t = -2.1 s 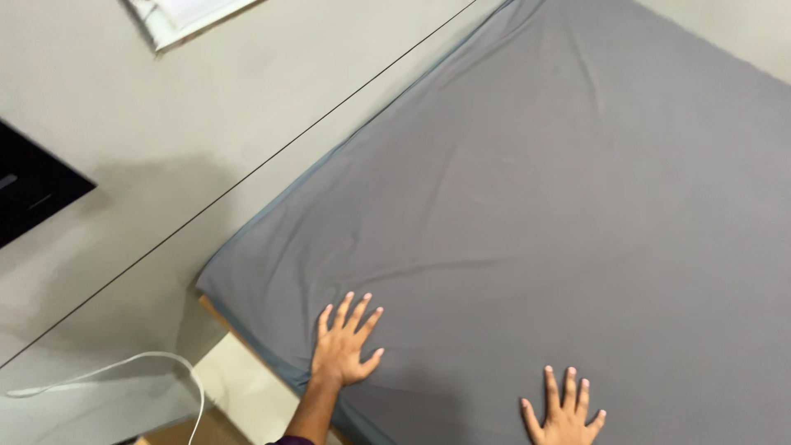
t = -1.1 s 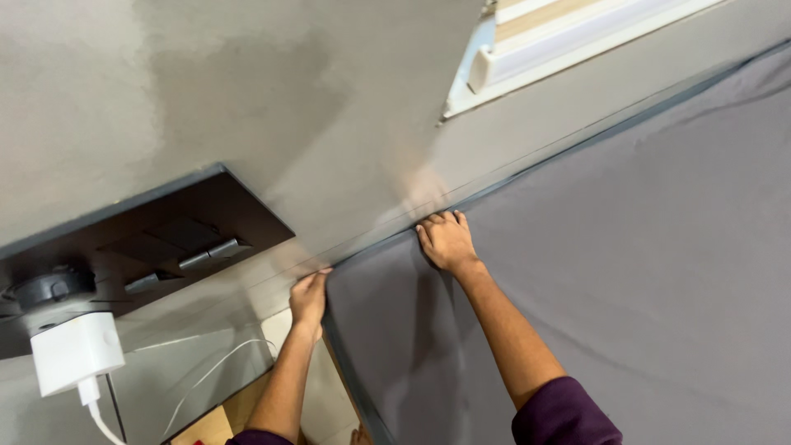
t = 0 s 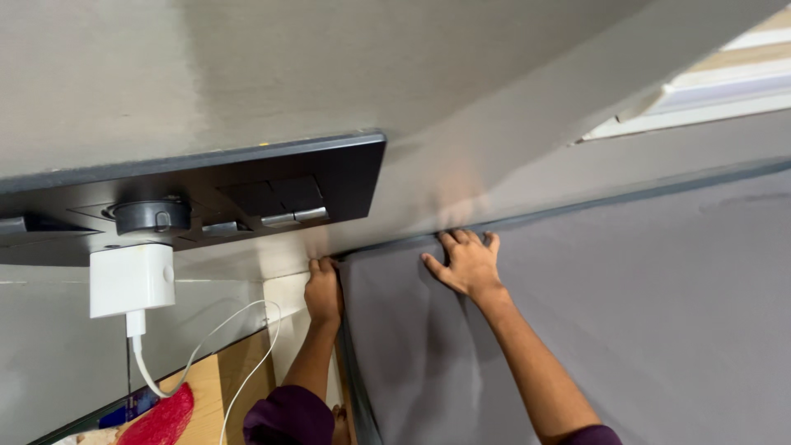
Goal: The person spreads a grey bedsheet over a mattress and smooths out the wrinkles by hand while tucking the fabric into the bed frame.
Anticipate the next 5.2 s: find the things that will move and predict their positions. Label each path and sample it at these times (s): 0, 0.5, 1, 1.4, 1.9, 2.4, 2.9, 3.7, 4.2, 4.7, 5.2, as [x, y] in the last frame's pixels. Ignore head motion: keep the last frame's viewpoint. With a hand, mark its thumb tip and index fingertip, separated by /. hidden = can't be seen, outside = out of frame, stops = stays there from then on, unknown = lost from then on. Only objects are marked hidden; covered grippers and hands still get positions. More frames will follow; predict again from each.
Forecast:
grey bedsheet: [618, 315] [618, 320] [637, 332] [755, 384] outside outside outside outside outside outside outside
left hand: [325, 273]/[328, 265] [340, 263]/[339, 260] [350, 256]/[338, 269] [534, 312]/[548, 279] [632, 335]/[644, 300] [677, 322]/[694, 283] [641, 341]/[667, 305] [622, 347]/[646, 311] [631, 344]/[654, 306] [636, 328]/[663, 293] [695, 366]/[716, 329]
right hand: [425, 258]/[443, 235] [423, 253]/[440, 231] [397, 276]/[428, 238] [582, 309]/[599, 296] [644, 353]/[684, 336] [631, 390]/[675, 374] [621, 400]/[661, 394] [758, 256]/[749, 253] [726, 259]/[762, 255] outside [763, 436]/outside

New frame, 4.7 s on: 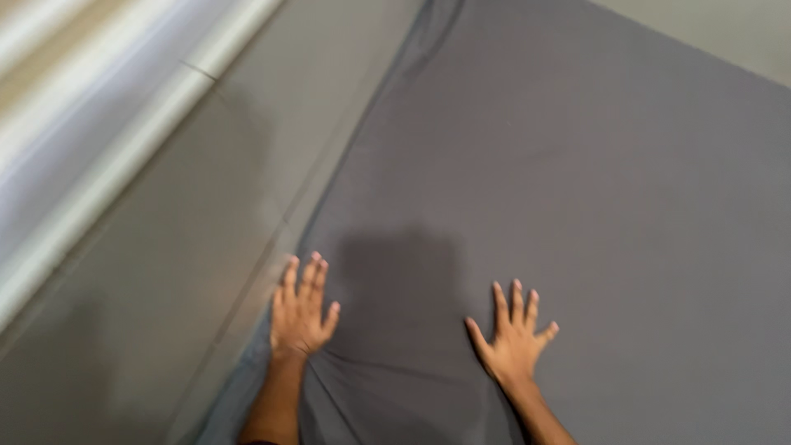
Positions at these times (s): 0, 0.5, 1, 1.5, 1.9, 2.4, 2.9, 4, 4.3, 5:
grey bedsheet: [556, 216] [524, 265] [478, 288] [498, 302] [503, 324] [558, 337] [601, 353] [639, 410] [646, 440] outside
left hand: [335, 303]/[321, 260] [376, 299]/[362, 258] [290, 415]/[271, 371] outside/[167, 438] [374, 422]/[350, 382] [393, 434]/[383, 391] outside/[486, 410] outside outside outside
right hand: [468, 322]/[500, 284] [473, 276]/[510, 244] [446, 355]/[471, 305] [469, 398]/[485, 353] [484, 440]/[516, 396] outside outside outside outside outside

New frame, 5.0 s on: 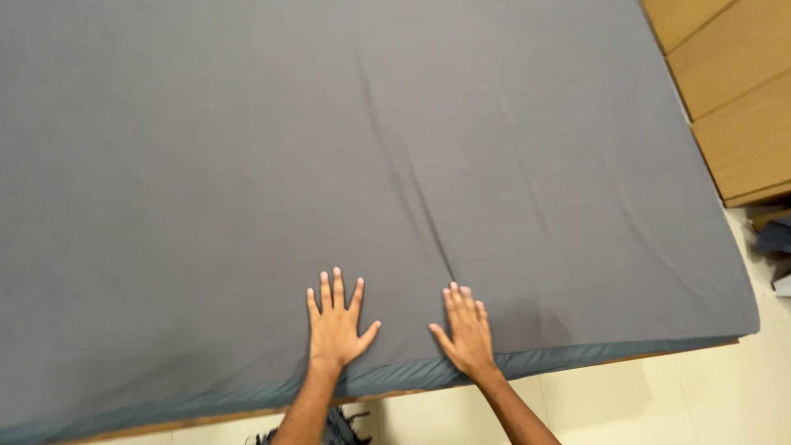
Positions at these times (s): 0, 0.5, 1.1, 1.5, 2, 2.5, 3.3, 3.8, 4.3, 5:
grey bedsheet: [352, 185] [376, 167] [407, 155] [414, 151] [429, 145] [488, 142] [523, 147] [512, 127] [515, 121] [507, 120]
left hand: [377, 319]/[358, 275] [437, 288]/[418, 246] [437, 293]/[422, 250] [438, 288]/[425, 245] [435, 286]/[421, 249] [441, 283]/[427, 244] [617, 250]/[609, 216] [610, 257]/[606, 224] [604, 257]/[602, 223] [578, 174]/[566, 151]
right hand: [438, 323]/[455, 289] [497, 296]/[527, 277] [522, 262]/[541, 233] [565, 263]/[585, 244] [617, 266]/[633, 250] [659, 283]/[682, 270] [649, 278]/[678, 264] [695, 246]/[701, 245] [700, 207]/[711, 210] [713, 213]/[708, 216]

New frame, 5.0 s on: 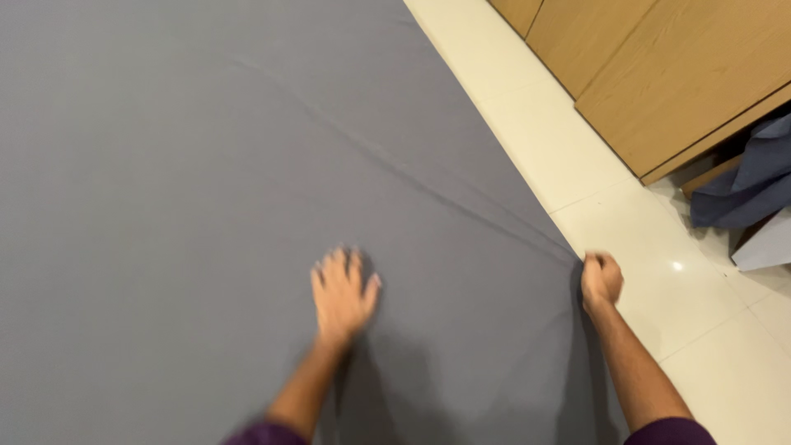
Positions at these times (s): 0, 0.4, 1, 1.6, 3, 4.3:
grey bedsheet: [272, 222] [265, 196] [245, 185] [293, 245] [250, 362] [203, 377]
left hand: [376, 279]/[354, 250] [372, 264]/[355, 227] [369, 266]/[352, 229] [355, 276]/[336, 240] outside/[472, 419] outside
right hand: [584, 254]/[581, 256] [563, 218]/[566, 221] [521, 182]/[523, 181] [542, 387]/[566, 349] outside outside

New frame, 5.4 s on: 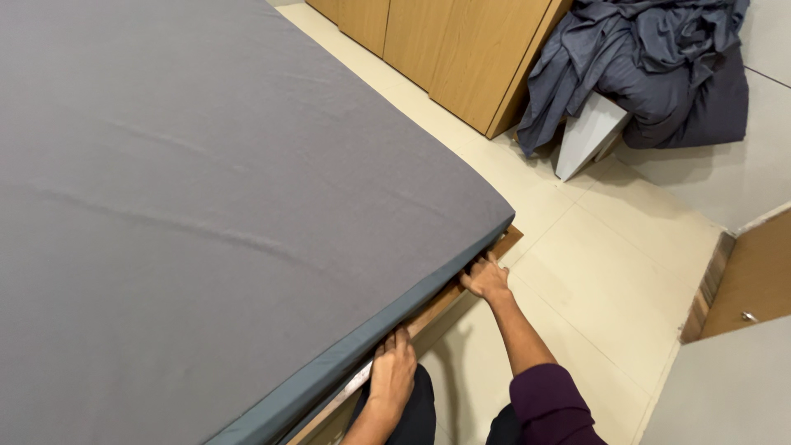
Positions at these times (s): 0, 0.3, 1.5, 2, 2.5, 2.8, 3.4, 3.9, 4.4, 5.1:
grey bedsheet: [204, 204] [204, 205] [174, 223] [164, 235] [155, 240] [149, 237] [127, 258] [109, 264] [131, 247] [147, 225]
left hand: [404, 359]/[399, 333] [406, 349]/[404, 322] [390, 379]/[378, 343] [381, 389]/[374, 355] [364, 403]/[349, 368] [350, 397]/[348, 361] [322, 418]/[312, 385] [307, 440]/[291, 412] [292, 433]/[285, 409] [361, 415]/[355, 373]
right hand: [462, 271]/[470, 260] [448, 312]/[447, 302] [399, 362]/[385, 331] [388, 356]/[387, 325] [366, 384]/[360, 357] [358, 390]/[358, 347] [331, 411]/[326, 373] [317, 432]/[306, 397] [310, 438]/[301, 396] [390, 339]/[399, 317]

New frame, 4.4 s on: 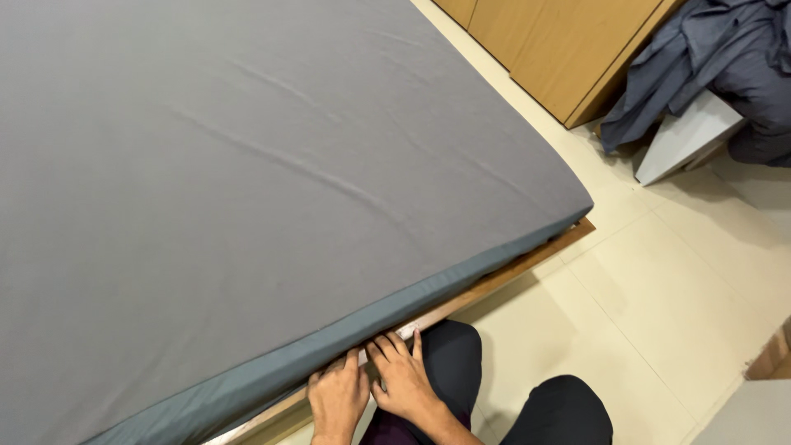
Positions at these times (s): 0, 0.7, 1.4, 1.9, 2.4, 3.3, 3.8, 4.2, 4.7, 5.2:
grey bedsheet: [247, 185] [265, 167] [304, 146] [303, 145] [275, 143] [195, 166] [174, 165] [184, 156] [201, 153] [206, 139]
left hand: [359, 376]/[353, 355] [426, 372]/[425, 332] [470, 233]/[456, 198] [465, 235]/[453, 202] [464, 237]/[455, 201] [236, 203]/[196, 175] [246, 209]/[212, 179] [246, 211]/[209, 181] stops
right hand: [377, 383]/[372, 344] [459, 309]/[468, 291] [542, 281]/[551, 252] [544, 249]/[551, 240] [525, 260]/[533, 260] [448, 222]/[458, 195] [328, 206]/[335, 170] [284, 180]/[290, 150] [423, 156]/[441, 138] [374, 213]/[386, 180]

